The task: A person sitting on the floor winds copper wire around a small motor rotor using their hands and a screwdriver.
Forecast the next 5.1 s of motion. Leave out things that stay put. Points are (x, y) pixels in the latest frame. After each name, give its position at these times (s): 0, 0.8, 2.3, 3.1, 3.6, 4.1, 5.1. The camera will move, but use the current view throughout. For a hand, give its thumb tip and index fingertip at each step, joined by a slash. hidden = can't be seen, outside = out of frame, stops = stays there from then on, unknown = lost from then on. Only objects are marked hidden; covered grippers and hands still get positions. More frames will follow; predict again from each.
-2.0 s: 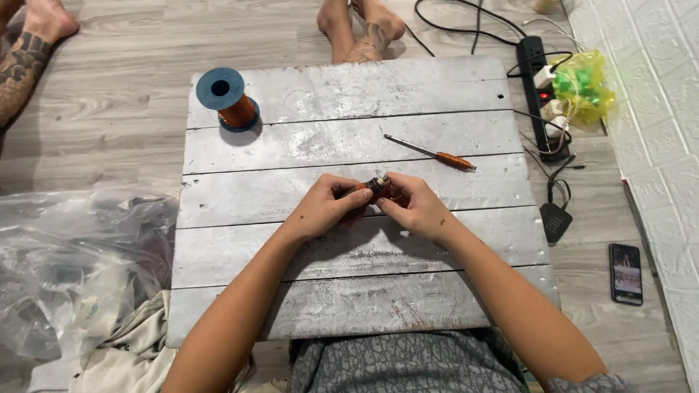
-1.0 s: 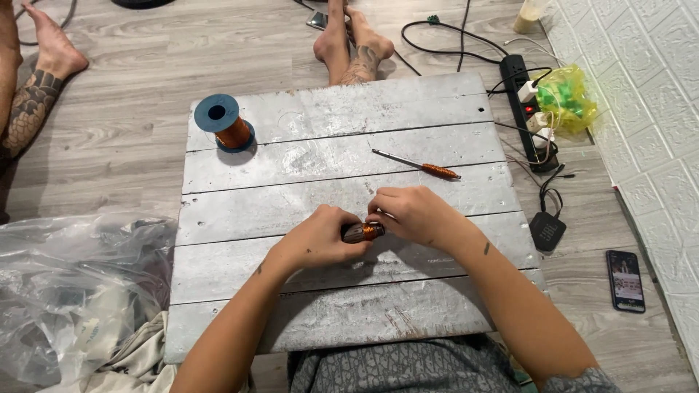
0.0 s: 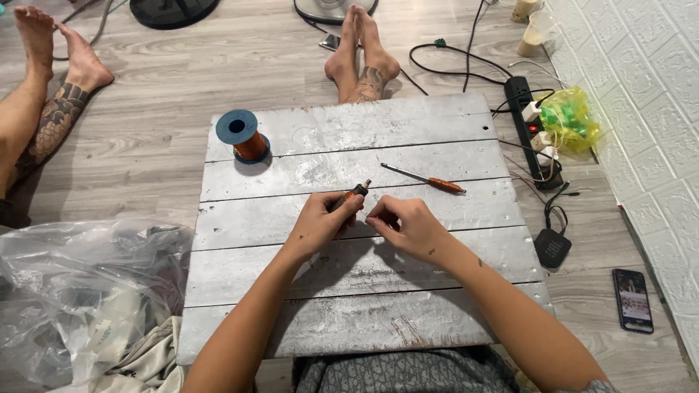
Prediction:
small motor rotor with copper windings: (348, 202) (337, 196) (218, 165) (264, 175) (257, 172) (341, 193) (355, 220)
thin strand of copper wire: (364, 223) (364, 214) (438, 206) hidden hidden hidden hidden
left hand: (365, 194)/(352, 226) (347, 183)/(350, 204) (207, 139)/(229, 152) (267, 156)/(276, 175) (260, 157)/(268, 174) (362, 190)/(351, 213) (360, 226)/(355, 217)
right hand: (371, 221)/(372, 218) (385, 217)/(366, 211) (482, 226)/(467, 226) (611, 280)/(601, 270) (690, 353)/(687, 331) (549, 236)/(543, 212) (378, 226)/(376, 234)

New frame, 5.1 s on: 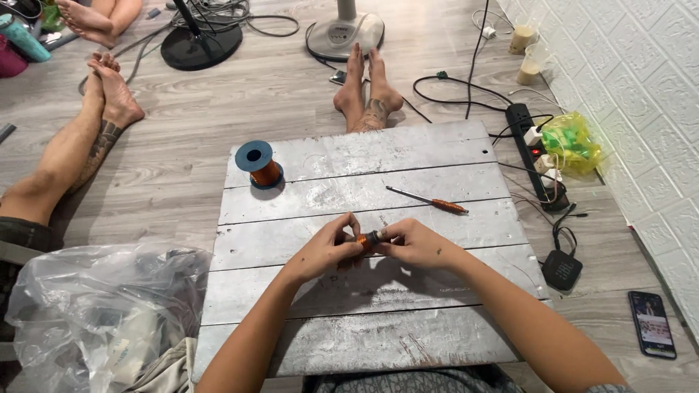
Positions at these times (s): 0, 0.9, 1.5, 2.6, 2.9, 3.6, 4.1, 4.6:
small motor rotor with copper windings: (358, 241) (354, 241) (350, 225) (363, 271) (368, 273) (349, 228) (349, 243) (353, 250)
left hand: (363, 247)/(359, 238) (376, 247)/(368, 244) (363, 229)/(359, 230) (372, 276)/(369, 280) (377, 279)/(371, 282) (365, 230)/(357, 245) (361, 238)/(357, 257) (366, 265)/(356, 260)
right hand: (380, 247)/(379, 255) (376, 239)/(377, 239) (372, 239)/(369, 235) (386, 257)/(385, 258) (379, 253)/(382, 252) (383, 248)/(373, 239) (376, 249)/(378, 257) (368, 252)/(371, 252)

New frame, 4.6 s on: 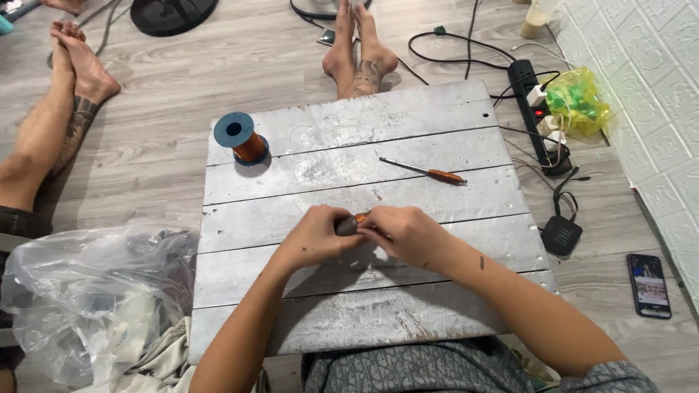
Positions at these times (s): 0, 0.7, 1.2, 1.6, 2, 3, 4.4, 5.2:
small motor rotor with copper windings: (349, 225) (341, 236) (345, 227) (334, 207) (353, 245) (342, 211) (354, 258) (345, 220)
left hand: (363, 241)/(352, 235) (353, 255)/(351, 244) (358, 244)/(353, 235) (349, 221)/(344, 221) (361, 263)/(353, 260) (355, 224)/(349, 219) (367, 270)/(355, 245) (356, 225)/(358, 226)

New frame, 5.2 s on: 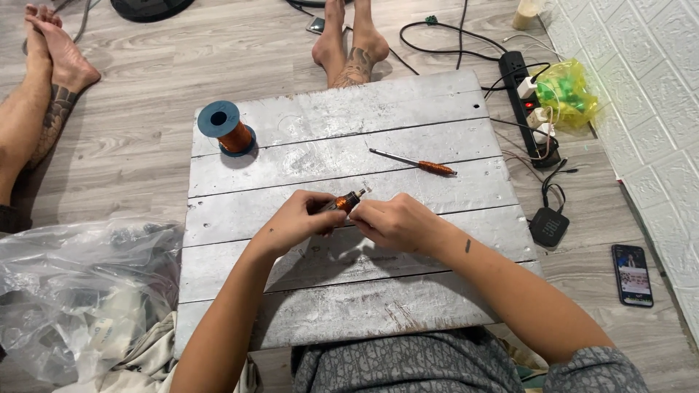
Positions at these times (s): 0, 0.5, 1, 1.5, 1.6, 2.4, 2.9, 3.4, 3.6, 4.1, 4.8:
small motor rotor with copper windings: (334, 207) (329, 209) (333, 213) (349, 253) (351, 254) (333, 205) (319, 197) (319, 194) (334, 198) (345, 199) (347, 196)
thin strand of copper wire: hidden (356, 207) (357, 216) (358, 225) (356, 226) (356, 208) (355, 197) hidden hidden hidden hidden
left hand: (345, 213)/(347, 214) (336, 195)/(344, 210) (334, 199)/(345, 198) (357, 253)/(350, 229) (361, 257)/(350, 231) (344, 194)/(350, 207) (327, 183)/(334, 184) (316, 178)/(329, 174) (329, 186)/(340, 177) (350, 193)/(361, 184) (348, 192)/(356, 183)
right hand: (359, 216)/(358, 218) (364, 208)/(363, 210) (363, 207)/(361, 204) (365, 223)/(362, 224) (364, 223)/(362, 222) (360, 208)/(364, 209) (364, 199)/(367, 199) (362, 204)/(364, 205) (352, 211)/(346, 215) (349, 214)/(347, 220) (337, 218)/(344, 199)

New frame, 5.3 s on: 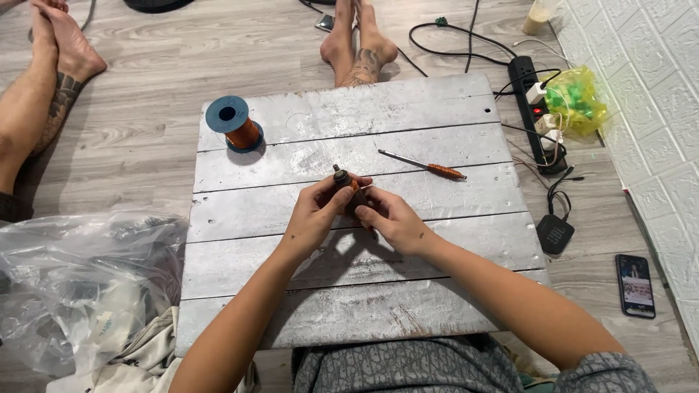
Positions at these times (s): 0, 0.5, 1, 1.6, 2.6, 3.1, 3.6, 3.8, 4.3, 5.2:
small motor rotor with copper windings: (353, 198) (352, 198) (348, 193) (345, 194) (364, 195) (365, 199) (366, 200) (366, 202) (365, 206) (370, 215)
left hand: (356, 188)/(369, 180) (357, 193)/(363, 184) (353, 185)/(361, 179) (354, 187)/(359, 183) (359, 193)/(358, 180) (356, 204)/(355, 186) (349, 220)/(355, 189) (351, 220)/(354, 191) (353, 217)/(350, 197) (366, 218)/(360, 225)
right hand: (358, 208)/(354, 212) (344, 219)/(360, 198) (357, 205)/(354, 194) (352, 214)/(357, 193) (360, 210)/(370, 186) (371, 211)/(373, 188) (369, 214)/(374, 191) (371, 216)/(375, 193) (370, 221)/(373, 196) (399, 225)/(401, 193)

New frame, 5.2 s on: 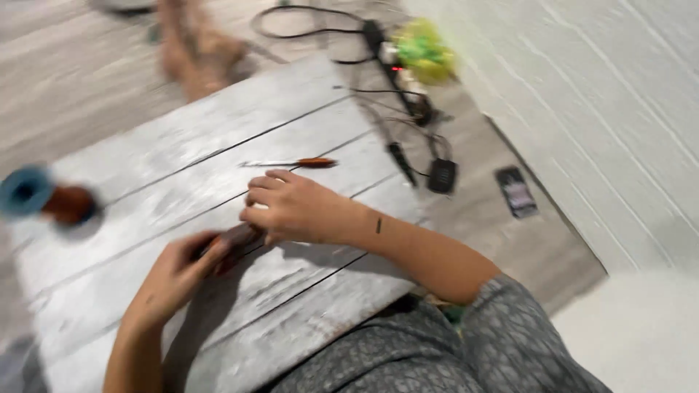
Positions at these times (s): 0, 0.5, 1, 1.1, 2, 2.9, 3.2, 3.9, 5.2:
small motor rotor with copper windings: (235, 240) (233, 253) (230, 256) (230, 254) (228, 254) (176, 244) (157, 215) (188, 224) (194, 243)
left hand: (232, 245)/(235, 252) (221, 268)/(219, 255) (221, 276)/(221, 257) (221, 274)/(221, 256) (219, 272)/(220, 251) (169, 263)/(164, 235) (157, 235)/(139, 205) (187, 237)/(177, 222) (204, 252)/(190, 262)
right hand: (269, 236)/(254, 206) (506, 169)/(524, 148) (494, 174)/(515, 146) (493, 173)/(514, 147) (375, 168)/(390, 136) (398, 147)/(400, 134) (270, 174)/(249, 132) (197, 208)/(173, 203) (184, 214)/(198, 217)

